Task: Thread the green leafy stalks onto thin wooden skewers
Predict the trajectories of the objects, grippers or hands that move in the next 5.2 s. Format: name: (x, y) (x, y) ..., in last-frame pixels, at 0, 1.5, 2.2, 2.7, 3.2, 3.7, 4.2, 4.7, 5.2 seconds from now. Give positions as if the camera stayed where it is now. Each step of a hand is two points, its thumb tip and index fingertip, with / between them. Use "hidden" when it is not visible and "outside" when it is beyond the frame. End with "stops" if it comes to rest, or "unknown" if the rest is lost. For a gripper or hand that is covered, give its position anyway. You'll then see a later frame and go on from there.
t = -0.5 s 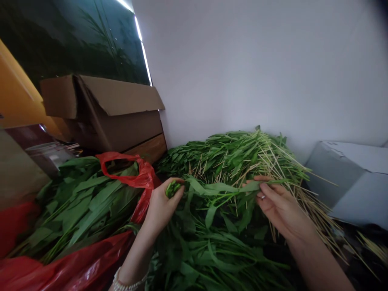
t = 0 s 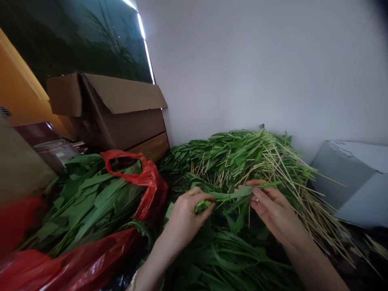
bunch of green leaves: (202, 208) (172, 193) (203, 214) (182, 200) (204, 216) (180, 201) (204, 219) (204, 213) (212, 212)
green leafy stalk: (238, 195) (228, 195) (230, 203) (232, 200) (230, 205) (230, 203) (223, 208) stops
left hand: (212, 204)/(217, 201) (181, 180)/(183, 185) (216, 209)/(222, 210) (193, 187)/(192, 191) (215, 209)/(223, 206) (186, 184)/(189, 186) (218, 212)/(224, 207) (207, 201)/(212, 203) (223, 209)/(227, 206)
right hand: (253, 187)/(249, 185) (251, 186)/(253, 194) (238, 195)/(242, 206) (240, 195)/(243, 208) (233, 200)/(235, 213) (238, 200)/(241, 215) (232, 205)/(228, 212) (234, 212)/(235, 225) (231, 210)/(228, 218)

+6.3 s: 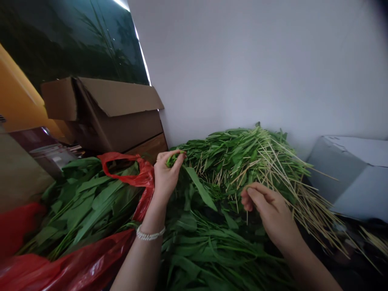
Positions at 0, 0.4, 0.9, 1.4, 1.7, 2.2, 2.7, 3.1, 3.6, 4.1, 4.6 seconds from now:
bunch of green leaves: (182, 170) (191, 179) (190, 186) (196, 187) stops
green leafy stalk: hidden hidden hidden hidden (229, 201) (226, 203) (239, 186) (229, 193) (225, 204) (223, 213) (225, 205)
left hand: (182, 155)/(183, 153) (218, 183)/(217, 175) (216, 191)/(216, 174) (244, 255)/(243, 243) (222, 205)/(222, 207) (220, 221)/(222, 203) (201, 240)/(208, 208) (185, 189)/(188, 182) (215, 204)/(220, 206) (219, 208)/(224, 214) (215, 212)/(223, 214)
right hand: (246, 188)/(242, 198) (248, 189)/(243, 200) (232, 204)/(226, 210) (238, 210)/(232, 212) (252, 187)/(246, 186) (242, 192)/(235, 192) (289, 174)/(286, 176) (257, 185)/(253, 180) (247, 190)/(242, 192) (245, 192)/(240, 194) (238, 197)/(231, 198)

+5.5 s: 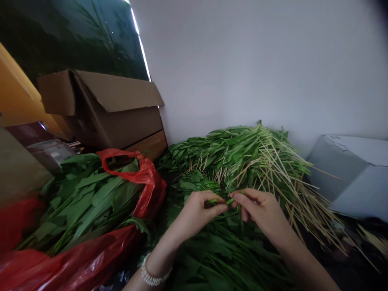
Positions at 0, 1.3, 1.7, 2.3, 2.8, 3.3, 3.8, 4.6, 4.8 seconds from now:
green leafy stalk: (228, 201) (223, 210) hidden hidden hidden hidden hidden hidden hidden
bunch of green leaves: (211, 203) (214, 216) (182, 202) (177, 198) (205, 207) (203, 206) (179, 198) (205, 205) (203, 211)
green leafy stalk: hidden hidden (216, 213) (213, 210) (222, 205) (223, 200) (216, 201) (225, 203) (224, 203)
left hand: (227, 206)/(227, 208) (233, 216)/(226, 220) (183, 177)/(186, 194) (189, 182)/(189, 180) (219, 209)/(220, 206) (210, 205)/(217, 207) (186, 177)/(188, 185) (219, 207)/(222, 206) (216, 208)/(219, 208)
right hand: (233, 194)/(232, 203) (229, 205)/(239, 223) (235, 215)/(231, 218) (234, 204)/(230, 205) (233, 202)/(229, 202) (238, 196)/(234, 196) (240, 197)/(238, 201) (234, 205)/(228, 201) (237, 203)/(229, 200)

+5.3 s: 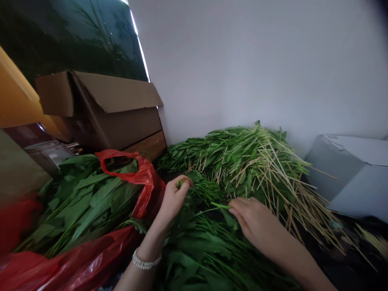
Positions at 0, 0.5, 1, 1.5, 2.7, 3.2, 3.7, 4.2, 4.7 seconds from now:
bunch of green leaves: (181, 196) (204, 218) (182, 199) (175, 197) (196, 202) (185, 195) (171, 186) (202, 212) (204, 213)
green leafy stalk: (220, 206) (225, 213) (218, 243) hidden hidden hidden hidden hidden hidden
green leafy stalk: hidden hidden hidden (221, 234) (232, 191) (226, 202) (225, 201) (231, 195) (233, 201)
left hand: (194, 184)/(197, 190) (222, 218)/(222, 218) (191, 183)/(193, 192) (176, 172)/(177, 180) (200, 205)/(203, 203) unknown
right hand: (233, 209)/(232, 219) (230, 211)/(233, 225) (224, 246)/(214, 248) (244, 235)/(244, 243) (272, 181)/(272, 179) (270, 186)/(268, 182) (260, 183)/(257, 181) (257, 184)/(251, 183) (257, 187)/(252, 190)

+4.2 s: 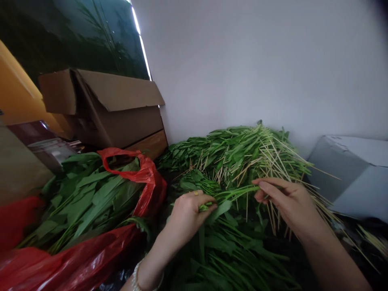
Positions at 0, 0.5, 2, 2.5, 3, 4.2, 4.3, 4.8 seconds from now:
bunch of green leaves: (202, 211) (204, 212) (196, 212) (202, 216) (173, 195) (202, 208) (202, 209) (175, 201)
green leafy stalk: (232, 195) (234, 201) (227, 206) (228, 206) (222, 205) (225, 197) (225, 198) (221, 203)
left hand: (215, 206)/(217, 205) (218, 206)/(220, 205) (211, 210)/(214, 212) (214, 214)/(220, 217) (179, 181)/(181, 185) (214, 201)/(218, 197) (212, 201)/(217, 199) (181, 179)/(184, 184)
right hand: (258, 184)/(252, 182) (259, 187)/(254, 190) (248, 190)/(244, 193) (249, 193)/(243, 196) (249, 193)/(242, 194) (241, 193)/(234, 193) (239, 194)/(233, 194) (239, 199)/(232, 198)

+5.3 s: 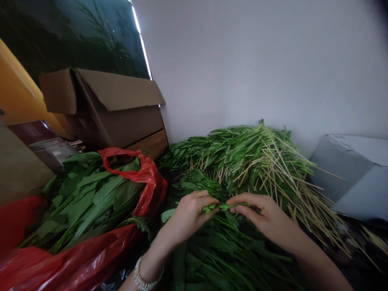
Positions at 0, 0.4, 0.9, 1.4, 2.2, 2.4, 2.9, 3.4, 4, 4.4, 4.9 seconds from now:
bunch of green leaves: (206, 211) (207, 213) (199, 207) (203, 209) (204, 209) (198, 201) (185, 203) (194, 202) (207, 212) (207, 213) (204, 200)
green leafy stalk: (225, 207) (225, 208) (223, 210) (224, 209) (223, 206) (221, 203) (225, 205) (225, 205) (228, 209) (227, 209) (220, 200)
left hand: (219, 209)/(222, 206) (216, 213)/(221, 212) (214, 210)/(219, 216) (216, 214)/(219, 216) (209, 210)/(215, 213) (203, 200)/(208, 202) (191, 182)/(194, 190) (211, 198)/(210, 200) (222, 215)/(228, 216) (214, 216)/(220, 219) (211, 200)/(211, 206)

